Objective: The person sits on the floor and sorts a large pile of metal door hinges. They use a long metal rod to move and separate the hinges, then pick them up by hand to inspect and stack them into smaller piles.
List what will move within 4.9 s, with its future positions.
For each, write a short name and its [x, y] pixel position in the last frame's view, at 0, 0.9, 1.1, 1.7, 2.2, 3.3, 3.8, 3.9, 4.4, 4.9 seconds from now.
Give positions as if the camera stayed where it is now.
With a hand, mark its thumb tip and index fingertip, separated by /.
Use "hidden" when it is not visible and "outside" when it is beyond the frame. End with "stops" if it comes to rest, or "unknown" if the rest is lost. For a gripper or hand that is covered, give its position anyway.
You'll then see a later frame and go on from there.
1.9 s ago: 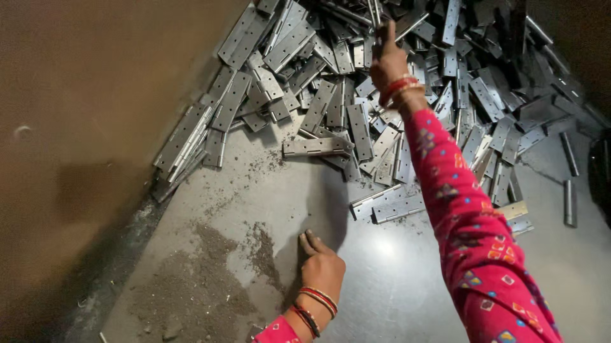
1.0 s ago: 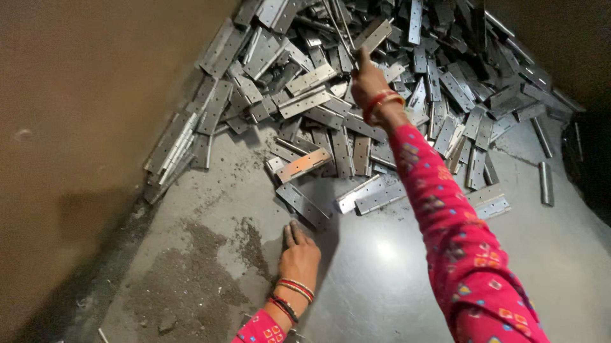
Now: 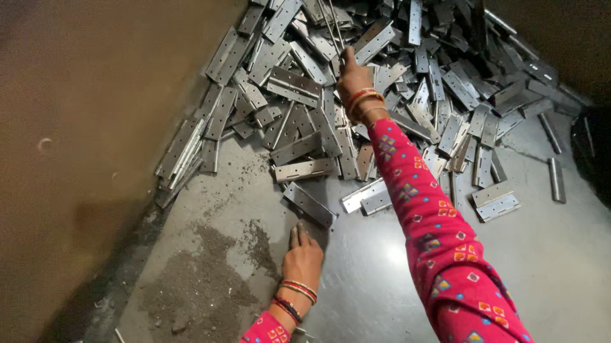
long bent metal rod: [334, 24] [381, 90] [337, 26] [379, 204] [348, 36] [334, 33] [424, 188] [443, 205] [289, 57] [373, 222]
left hand: [309, 248]/[306, 238] [304, 245]/[303, 231] [303, 242]/[302, 230] [302, 243]/[301, 231] [295, 248]/[297, 236] [297, 246]/[298, 236] [297, 244]/[297, 231] [300, 243]/[300, 234] [294, 241]/[296, 231] [301, 247]/[275, 212]
right hand: [342, 66]/[343, 57] [402, 175]/[406, 159] [348, 93]/[350, 73] [411, 270]/[412, 242] [361, 94]/[368, 70] [346, 97]/[347, 66] [446, 269]/[454, 241] [459, 281]/[469, 254] [321, 125]/[325, 107] [412, 296]/[412, 268]

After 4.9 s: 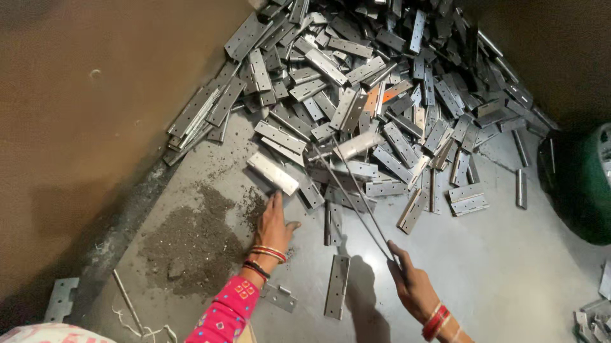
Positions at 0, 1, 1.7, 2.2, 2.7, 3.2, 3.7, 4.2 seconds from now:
long bent metal rod: [361, 205] [381, 218] [359, 52] [409, 203] [368, 63] [393, 116] [431, 250] [355, 56]
left hand: [297, 225]/[277, 193] [295, 227]/[276, 194] [282, 224]/[276, 197] [278, 222]/[277, 198] [278, 221]/[274, 199] [279, 218]/[275, 197] stops
right hand: [391, 265]/[391, 242] [406, 286]/[410, 265] [375, 104]/[373, 92] [431, 263]/[434, 246] [382, 105]/[384, 95] [410, 171]/[417, 158] [443, 325]/[450, 307] [363, 108]/[367, 99]

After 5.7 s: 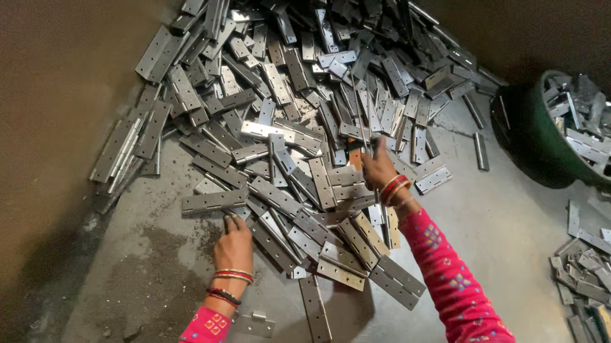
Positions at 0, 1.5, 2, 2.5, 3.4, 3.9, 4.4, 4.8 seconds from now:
long bent metal rod: [363, 105] [396, 249] [249, 137] [290, 221] [457, 329] [482, 263] [491, 284] [491, 284]
left hand: [238, 233]/[232, 215] [239, 230]/[234, 213] [235, 237]/[228, 219] [249, 257]/[237, 231] [280, 300]/[266, 276] [331, 273]/[339, 252] [340, 291]/[335, 262] [322, 292]/[326, 277]
right hand: [362, 156]/[371, 143] [391, 321]/[401, 294] [271, 170]/[272, 156] [322, 249]/[320, 230] [403, 326]/[411, 299] [420, 294]/[431, 274] [404, 303]/[412, 304] [404, 295]/[409, 303]

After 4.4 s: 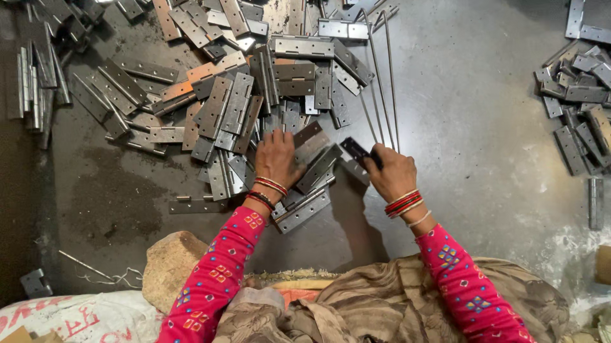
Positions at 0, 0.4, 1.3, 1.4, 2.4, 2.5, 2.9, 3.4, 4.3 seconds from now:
stack of folded metal hinges: [355, 157] [355, 154] [300, 199] [293, 206] [314, 221] [325, 199] [346, 182] [347, 181] [338, 190]
left hand: [300, 165]/[287, 138] [252, 165]/[263, 152] [287, 203]/[289, 199] [284, 211]/[287, 208] [294, 189]/[292, 178] [283, 185]/[292, 164] [280, 167]/[285, 161] [249, 173]/[249, 165] [282, 222]/[264, 214]
right hand: [365, 161]/[374, 161] [360, 152]/[367, 159] [315, 202]/[318, 203] [311, 212]/[311, 211] [304, 222]/[302, 216] [314, 202]/[312, 195] [336, 176]/[336, 176] [337, 178]/[335, 176] [327, 181]/[326, 181]

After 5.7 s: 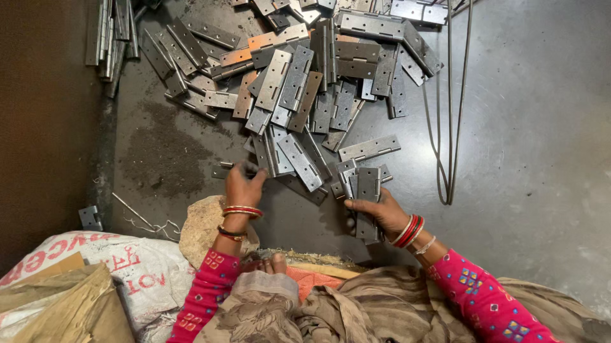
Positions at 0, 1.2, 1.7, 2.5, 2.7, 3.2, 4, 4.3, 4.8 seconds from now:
stack of folded metal hinges: [367, 200] [375, 189] [349, 165] [315, 192] [308, 188] [321, 180] [309, 202] [326, 183] [412, 167]
left hand: [263, 168]/[257, 170] [279, 164]/[266, 164] [290, 179]/[276, 174] [296, 204]/[293, 193] [293, 208]/[289, 192] [296, 194]/[302, 167] [287, 204]/[302, 182] [298, 178]/[301, 160] [295, 217]/[284, 196]
right hand: [351, 204]/[352, 196] [365, 187]/[359, 187] [335, 165]/[336, 162] [317, 199]/[320, 177] [319, 209]/[323, 172] [322, 200]/[327, 159] [310, 217]/[309, 182] [323, 192]/[324, 172] [428, 158]/[420, 150]

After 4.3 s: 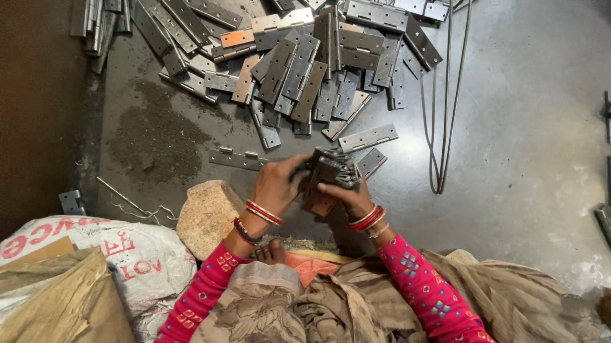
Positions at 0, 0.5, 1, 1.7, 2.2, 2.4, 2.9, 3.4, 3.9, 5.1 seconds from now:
stack of folded metal hinges: [329, 179] [409, 166] outside hidden hidden hidden hidden hidden hidden hidden
folded steel hinge: hidden [295, 198] [281, 206] [308, 180] [290, 132] [281, 69] [275, 51] hidden hidden hidden
folded grey hinge: [368, 165] [368, 165] [368, 165] [381, 168] [366, 167] [363, 169] [351, 83] [355, 77] hidden hidden
thick bunch of metal hinges: hidden hidden hidden hidden hidden hidden [307, 79] [310, 77] [321, 83] [334, 162]
left hand: [302, 173]/[306, 155] [291, 213]/[281, 191] [282, 207]/[274, 187] [309, 187]/[301, 178] [293, 140]/[281, 130] [279, 90]/[265, 76] [303, 71]/[263, 48] [316, 93]/[276, 71] [328, 105]/[298, 90] [330, 197]/[308, 150]
right hand: [326, 187]/[325, 169] [426, 158]/[417, 150] outside [386, 169]/[411, 167] [356, 170]/[386, 163] [357, 169]/[373, 165] [344, 79]/[370, 82] [335, 77]/[356, 89] [330, 90]/[349, 85] [350, 193]/[357, 153]

